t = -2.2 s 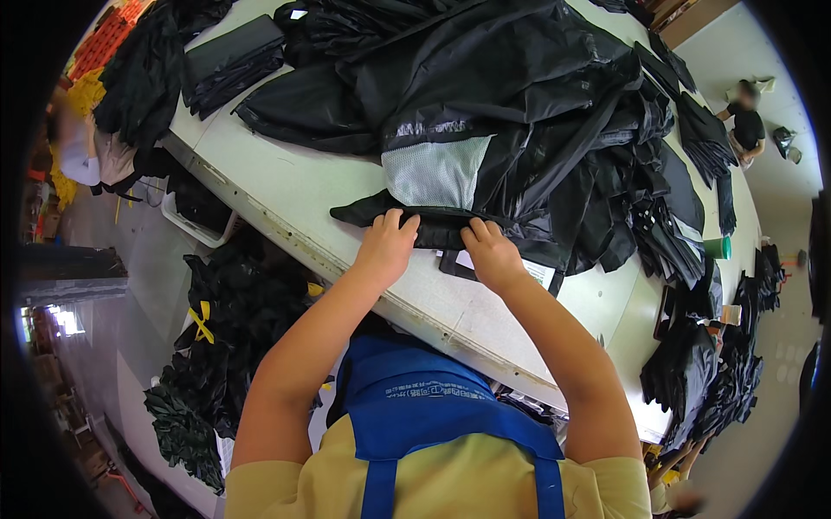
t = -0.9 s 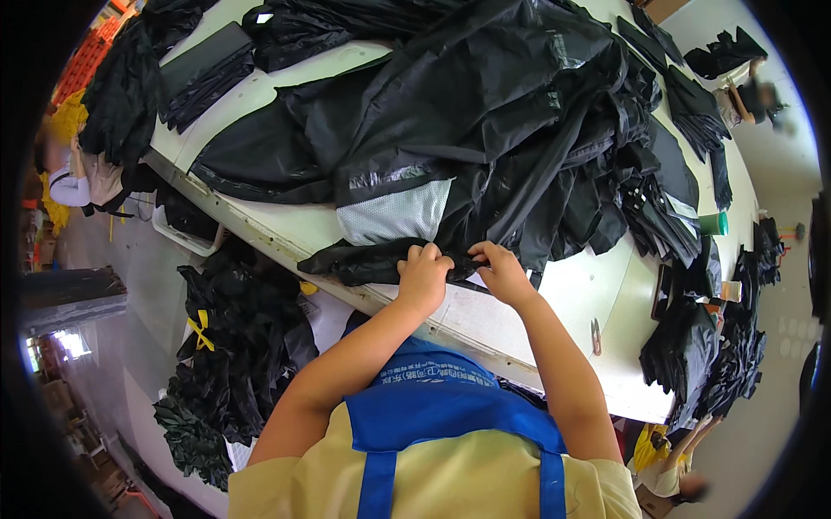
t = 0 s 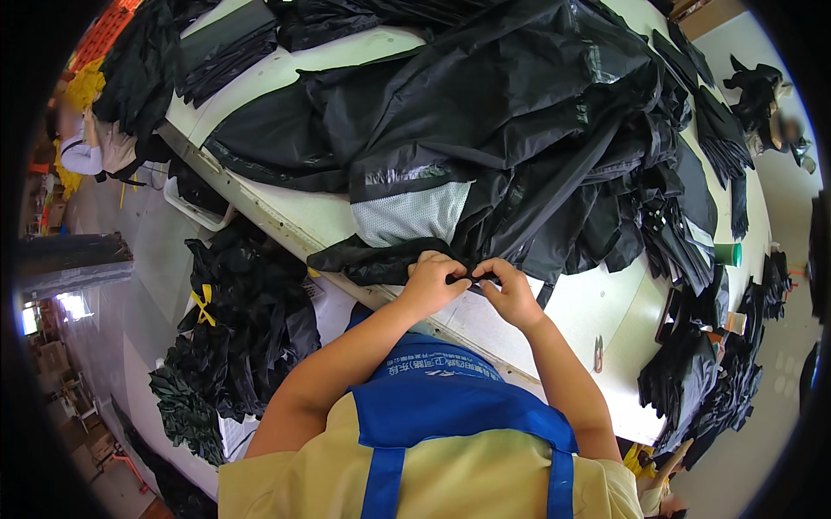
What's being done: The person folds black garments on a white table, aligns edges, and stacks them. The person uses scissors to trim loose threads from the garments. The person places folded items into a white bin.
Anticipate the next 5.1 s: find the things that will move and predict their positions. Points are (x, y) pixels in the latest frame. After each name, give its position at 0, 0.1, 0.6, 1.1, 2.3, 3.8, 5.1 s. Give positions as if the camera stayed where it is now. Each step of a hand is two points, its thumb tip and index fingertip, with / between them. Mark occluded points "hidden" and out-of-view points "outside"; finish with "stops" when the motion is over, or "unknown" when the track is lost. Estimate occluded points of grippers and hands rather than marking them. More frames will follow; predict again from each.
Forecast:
black rain jacket: (428, 162) (428, 163) (429, 160) (445, 163) (482, 200) (478, 222) (390, 227)
left hand: (467, 285)/(460, 274) (464, 288)/(457, 279) (447, 280)/(438, 279) (437, 318)/(431, 316) (247, 130)/(274, 137) (421, 301)/(452, 259) (304, 270)/(324, 270)
right hand: (482, 287)/(478, 274) (479, 289)/(477, 276) (480, 288)/(483, 283) (482, 270)/(501, 223) (582, 398)/(577, 386) (574, 203)/(575, 201) (306, 197)/(312, 199)

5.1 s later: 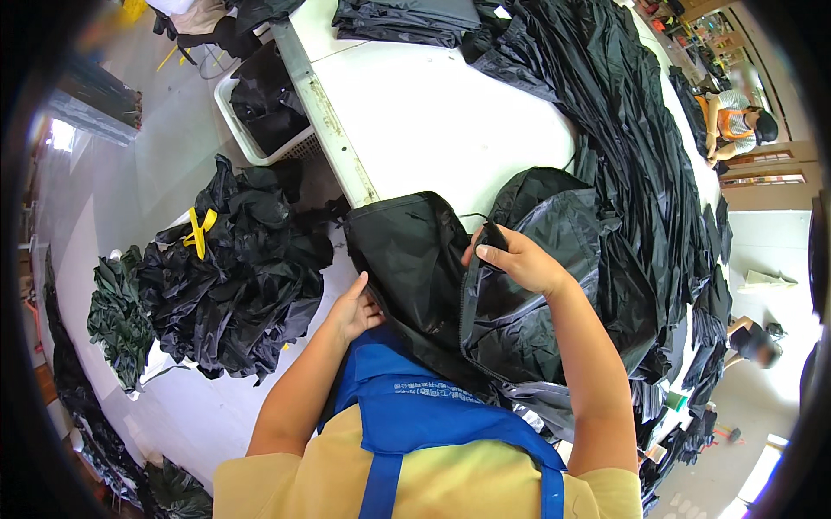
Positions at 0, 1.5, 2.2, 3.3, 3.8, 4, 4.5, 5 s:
black rain jacket: (500, 298) (524, 307) (537, 316) (568, 329) (555, 333) (555, 339) (561, 345) (586, 349)
left hand: (370, 279)/(380, 283) (447, 300)/(452, 275) (466, 306)/(468, 306) (500, 383)/(505, 376) (505, 380)/(520, 352) (508, 372)/(519, 350) (520, 365)/(524, 350) (525, 388)/(558, 372)
right hand: (474, 250)/(470, 250) (441, 335)/(457, 333) (450, 348)/(459, 332) (527, 352)/(541, 350) (564, 329)/(589, 320) (520, 386)/(535, 379) (511, 379)/(525, 365) (544, 388)/(576, 364)

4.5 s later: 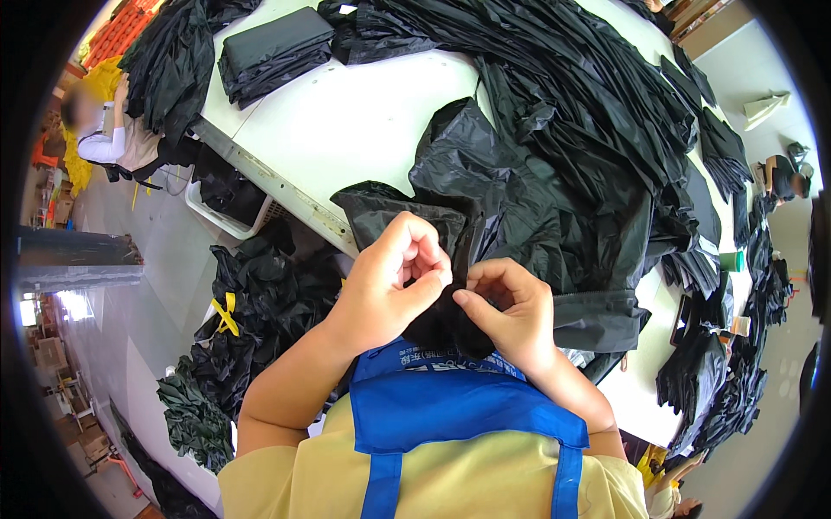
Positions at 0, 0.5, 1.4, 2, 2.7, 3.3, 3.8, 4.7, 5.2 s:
black rain jacket: (487, 240) (527, 233) (570, 269) (567, 262) (548, 238) (547, 231) (550, 227) (556, 238) (554, 241)
small thread scissors: (625, 362) (625, 362) (617, 362) (615, 362) (496, 296) (526, 287) (527, 307) (552, 325) (555, 302)
left hand: (443, 276)/(432, 259) (481, 302)/(497, 269) (482, 280)/(482, 269) (478, 276)/(478, 269) (493, 292)/(506, 282) (504, 292)/(513, 286) (522, 316)/(523, 263) (509, 299)/(519, 303) (526, 315)/(515, 305)
right hand: (457, 298)/(466, 278) (501, 294)/(527, 255) (625, 341)/(636, 334) (620, 365)/(622, 358) (526, 317)/(546, 277) (536, 315)/(556, 276) (528, 306)/(555, 263) (573, 328)/(612, 303) (579, 311)/(608, 291)

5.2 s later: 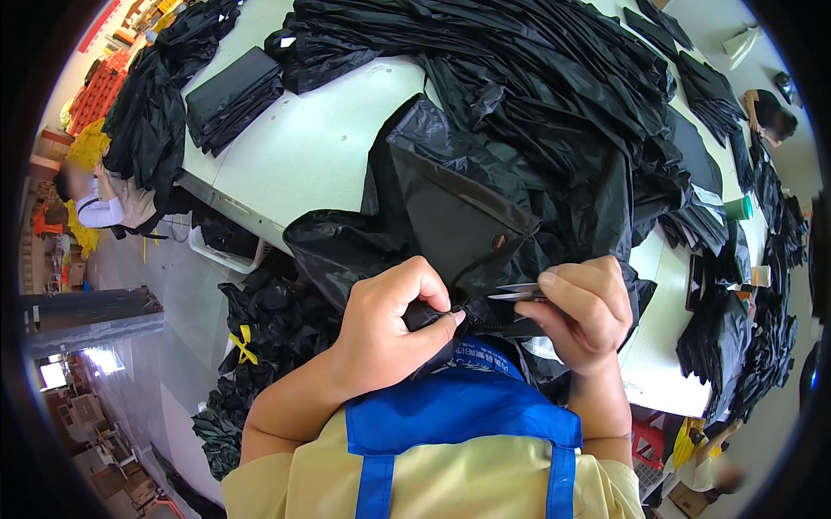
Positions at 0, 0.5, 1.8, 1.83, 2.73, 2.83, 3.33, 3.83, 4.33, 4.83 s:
black rain jacket: (474, 234) (478, 230) (465, 227) (466, 226) (456, 236) (456, 236) (457, 238) (460, 235) (469, 235) (471, 239)
small thread scissors: (526, 292) (493, 304) (531, 287) (532, 287) (508, 314) (502, 313) (470, 321) (468, 328) (591, 235) (525, 220)
left hand: (458, 317)/(433, 310) (465, 330)/(439, 313) (420, 342)/(398, 334) (415, 352)/(400, 353) (419, 327)/(390, 293) (421, 327)/(396, 292) (421, 338)/(407, 347) (425, 343)/(412, 356) (420, 349)/(414, 365) (416, 332)/(420, 315)
right hand: (519, 306)/(542, 281) (497, 325)/(513, 286) (489, 286)/(515, 299) (491, 285)/(515, 299) (474, 340)/(489, 295) (464, 339)/(478, 291) (456, 352)/(466, 305) (455, 360)/(463, 312) (538, 264)/(540, 239) (480, 246)/(484, 237)

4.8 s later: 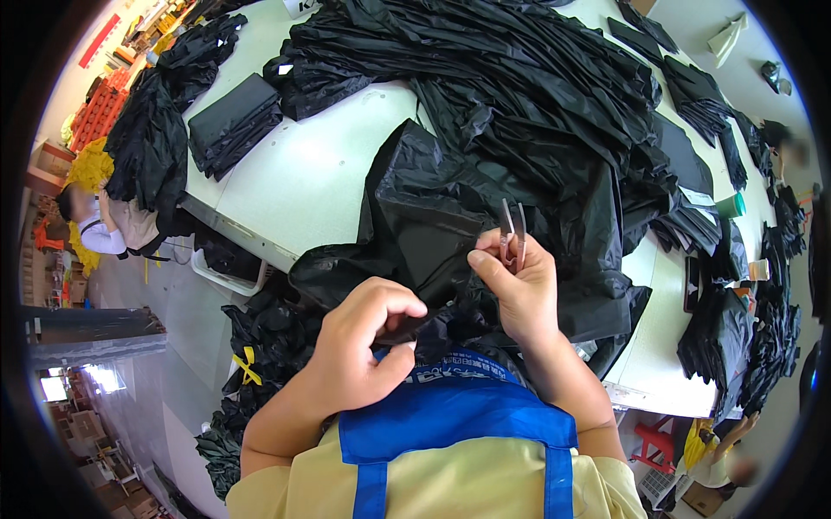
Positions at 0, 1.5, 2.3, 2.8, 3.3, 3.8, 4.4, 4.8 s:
black rain jacket: (461, 253) (441, 247) (493, 288) (491, 254) (520, 267) (559, 260) (547, 245) (532, 239)
small thread scissors: (513, 234) (654, 289) (654, 289) (654, 289) (654, 289) (654, 289) (638, 252) (577, 328)
left hand: (413, 341)/(416, 325) (299, 243)/(350, 165) (382, 224)/(506, 122) (347, 169)/(436, 49) (307, 171)/(335, 72) (494, 296)/(530, 182) (523, 309)/(579, 229) (526, 324)/(585, 251)
right hand: (470, 260)/(474, 251) (489, 316)/(481, 295) (487, 300)/(498, 309) (556, 360)/(557, 364) (597, 360)/(593, 362) (651, 282)/(667, 277) (649, 268)/(638, 251) (568, 332)/(583, 301)

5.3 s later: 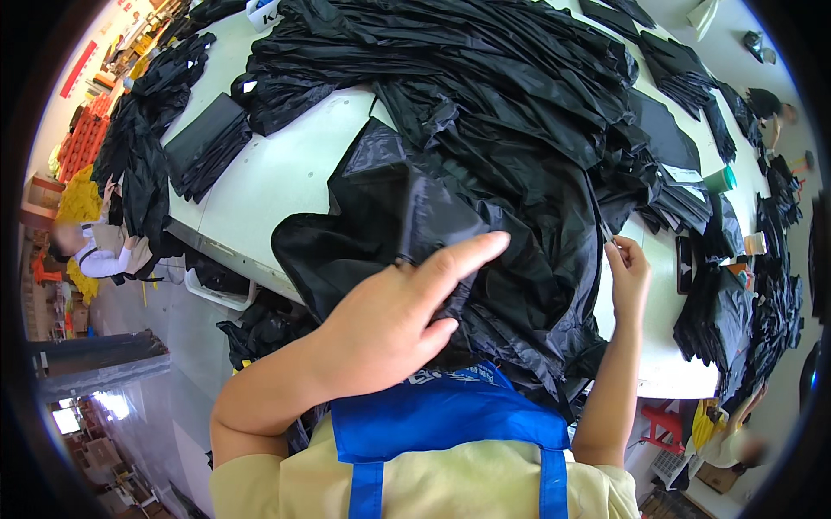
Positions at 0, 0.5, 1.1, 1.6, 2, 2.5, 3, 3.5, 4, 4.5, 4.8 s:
black rain jacket: (461, 247) (434, 248) (477, 275) (490, 277) (481, 281) (479, 276) (498, 268) (442, 286) (419, 269) (426, 267) (428, 265)
small thread scissors: (610, 237) (638, 283) stops
left hand: (446, 325)/(485, 242) (234, 187)/(257, 133) (442, 325)/(467, 306) (449, 292)/(453, 286) (435, 304)/(437, 297) (429, 306)/(424, 295) (426, 303)/(424, 296) (312, 272)/(313, 263) (315, 238)/(321, 233) (305, 245)/(313, 237) (301, 245)/(302, 236)
right hand: (609, 247)/(614, 242) (584, 329)/(577, 327) (533, 382)/(538, 375) (522, 384)/(529, 368) (508, 380)/(509, 382) (516, 365)/(509, 362) (577, 351)/(577, 349) (459, 328)/(462, 311) (424, 289)/(428, 285) stops

